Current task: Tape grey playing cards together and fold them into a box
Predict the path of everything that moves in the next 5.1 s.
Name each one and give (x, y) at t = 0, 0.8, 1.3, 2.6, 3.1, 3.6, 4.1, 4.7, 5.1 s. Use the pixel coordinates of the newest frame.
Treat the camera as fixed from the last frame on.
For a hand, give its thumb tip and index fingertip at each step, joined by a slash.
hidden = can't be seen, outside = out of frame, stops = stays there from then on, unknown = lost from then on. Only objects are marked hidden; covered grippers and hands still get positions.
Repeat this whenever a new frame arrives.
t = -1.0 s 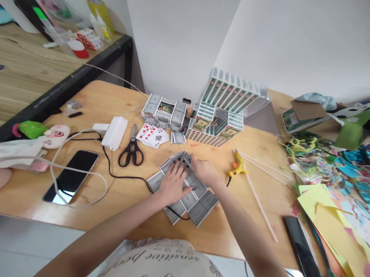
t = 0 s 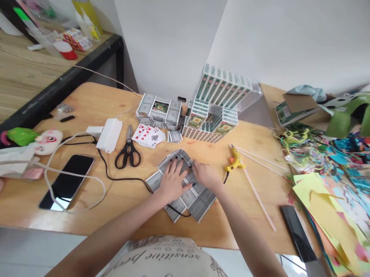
sheet of joined grey playing cards: (183, 187) (181, 185) (180, 186) (185, 170) (181, 175) (182, 174) (182, 174) (183, 175) (187, 174)
ace of spades playing card: (154, 138) (154, 138) (154, 138) (154, 138) (156, 136) (157, 139) (159, 139) (214, 149) (230, 146)
left hand: (192, 184)/(189, 170) (172, 153)/(178, 149) (172, 154)/(181, 148) (159, 153)/(164, 148) (156, 143)/(158, 138) (153, 142)/(157, 138) (158, 138)/(161, 139) (183, 150)/(185, 143) (186, 147)/(189, 143)
right hand: (193, 167)/(194, 168) (189, 158)/(188, 155) (190, 160)/(186, 157) (217, 162)/(215, 159) (208, 158)/(205, 156) (219, 157)/(217, 153) (217, 154)/(215, 152) (217, 149)/(221, 151) (232, 148)/(234, 147)

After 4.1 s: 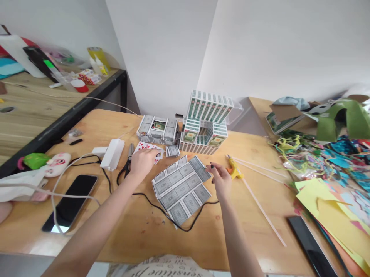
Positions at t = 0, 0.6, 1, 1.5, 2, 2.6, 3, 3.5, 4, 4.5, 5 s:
ace of spades playing card: (158, 155) (209, 160) (223, 156) (205, 157) (207, 154) (205, 159) (203, 158) (202, 153) (200, 157) (197, 160) (198, 161)
left hand: (157, 154)/(160, 155) (181, 163)/(182, 157) (182, 161)/(185, 157) (183, 163)/(191, 160) (185, 162)/(191, 161) (185, 164)/(189, 163) (186, 165)/(190, 163) (185, 164)/(187, 161) (184, 162)/(184, 162) (184, 165)/(183, 165) (186, 168)/(185, 168)
right hand: (212, 166)/(210, 164) (211, 161)/(216, 162) (224, 158)/(227, 157) (211, 158)/(204, 157) (215, 156)/(209, 155) (211, 164)/(208, 162) (211, 161)/(207, 162) (206, 155)/(205, 155) (207, 158)/(201, 158) (204, 158)/(198, 162) (205, 158)/(204, 164)

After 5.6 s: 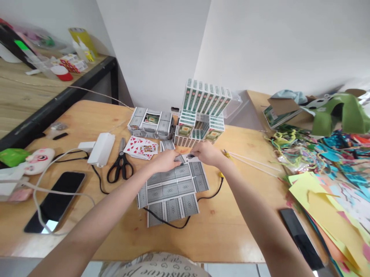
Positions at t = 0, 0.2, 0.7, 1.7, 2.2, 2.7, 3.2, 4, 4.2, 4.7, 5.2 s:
sheet of joined grey playing cards: (171, 189) (171, 189) (171, 190) (166, 173) (169, 171) (174, 175) (172, 179) (173, 183) (173, 179) (177, 179) (179, 182)
ace of spades playing card: (190, 157) (189, 156) (186, 155) hidden hidden hidden (190, 158) (189, 153) (189, 152) (188, 149) (195, 149)
left hand: (181, 164)/(180, 162) (181, 163)/(179, 163) (181, 164)/(181, 161) (182, 169)/(189, 163) (184, 164)/(190, 158) (191, 168)/(197, 164) (186, 165)/(187, 168) (181, 165)/(179, 168) (183, 164)/(182, 166) (187, 158)/(187, 155) (188, 152)/(187, 155)
right hand: (196, 154)/(197, 160) (194, 154)/(195, 161) (190, 156)/(184, 157) (202, 173)/(199, 175) (192, 176)/(190, 165) (197, 175)/(201, 160) (198, 166)/(189, 160) (201, 167)/(191, 167) (201, 166)/(191, 162) (203, 165)/(201, 163) (202, 163)/(200, 158)

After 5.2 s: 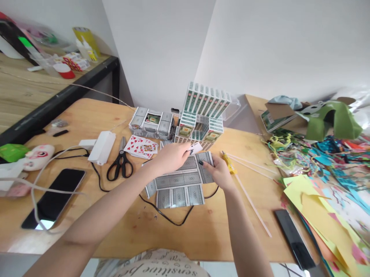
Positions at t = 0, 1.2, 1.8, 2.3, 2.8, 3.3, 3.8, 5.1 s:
sheet of joined grey playing cards: (179, 180) (176, 191) (175, 192) (174, 192) (173, 191) (173, 189) (175, 179) (177, 180)
ace of spades playing card: (195, 149) (181, 155) (180, 156) (180, 156) (180, 155) (179, 153) (168, 145) (167, 146)
left hand: (189, 151)/(187, 154) (179, 163)/(179, 163) (180, 158)/(179, 160) (180, 157)/(177, 161) (180, 157)/(176, 160) (178, 155)/(178, 158) (168, 146)/(168, 150) (168, 147)/(168, 147)
right hand: (202, 162)/(200, 158) (193, 162)/(191, 159) (194, 161)/(193, 159) (194, 161)/(192, 157) (194, 161)/(192, 157) (194, 159)/(193, 155) (199, 164)/(199, 162) (198, 160)/(198, 166)

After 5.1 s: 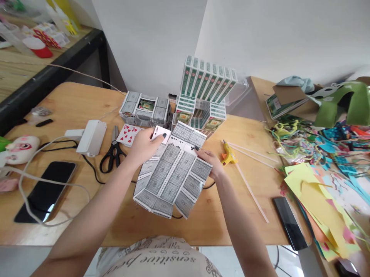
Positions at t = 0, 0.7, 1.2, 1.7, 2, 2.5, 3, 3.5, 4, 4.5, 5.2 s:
sheet of joined grey playing cards: (173, 172) (172, 169) (172, 170) (172, 172) (171, 173) (173, 173) (172, 174) (172, 172) (171, 175) (173, 176) (170, 185)
ace of spades playing card: (161, 136) (163, 138) (163, 137) (164, 139) (165, 140) (165, 139) (164, 139) (165, 139) (167, 140) (170, 140) (171, 145)
left hand: (162, 138)/(163, 137) (163, 139)/(163, 140) (163, 138)/(162, 141) (164, 140)/(163, 144) (165, 141)/(164, 144) (165, 141)/(162, 146) (164, 141)/(160, 147) (165, 141)/(162, 146) (167, 141)/(165, 146) (171, 140)/(170, 146) (170, 146)/(170, 151)
right hand: (196, 151)/(196, 157) (198, 150)/(196, 144) (199, 149)/(199, 148) (199, 148)/(198, 149) (195, 153)/(196, 150) (195, 152)/(196, 146) (197, 151)/(198, 148) (198, 150)/(197, 151) (194, 155)/(194, 155) (190, 138)/(186, 136) (189, 147)/(185, 145)

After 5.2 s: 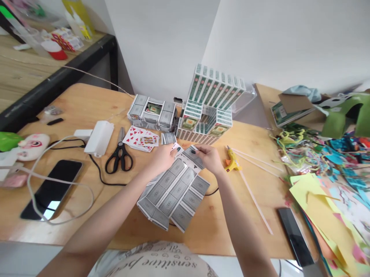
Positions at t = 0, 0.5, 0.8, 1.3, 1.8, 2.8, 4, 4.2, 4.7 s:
left hand: (176, 150)/(175, 154) (180, 152)/(183, 155) (178, 157)/(182, 152) (177, 152)/(178, 148) (173, 151)/(178, 150) (172, 154)/(178, 150) (169, 164)/(180, 152) (169, 164)/(180, 153) (169, 162)/(176, 157)
right hand: (195, 152)/(191, 150) (199, 155)/(197, 153) (198, 156)/(194, 154) (187, 152)/(183, 150) (186, 152)/(183, 151) (186, 153)/(180, 151) (186, 155)/(178, 155) stops

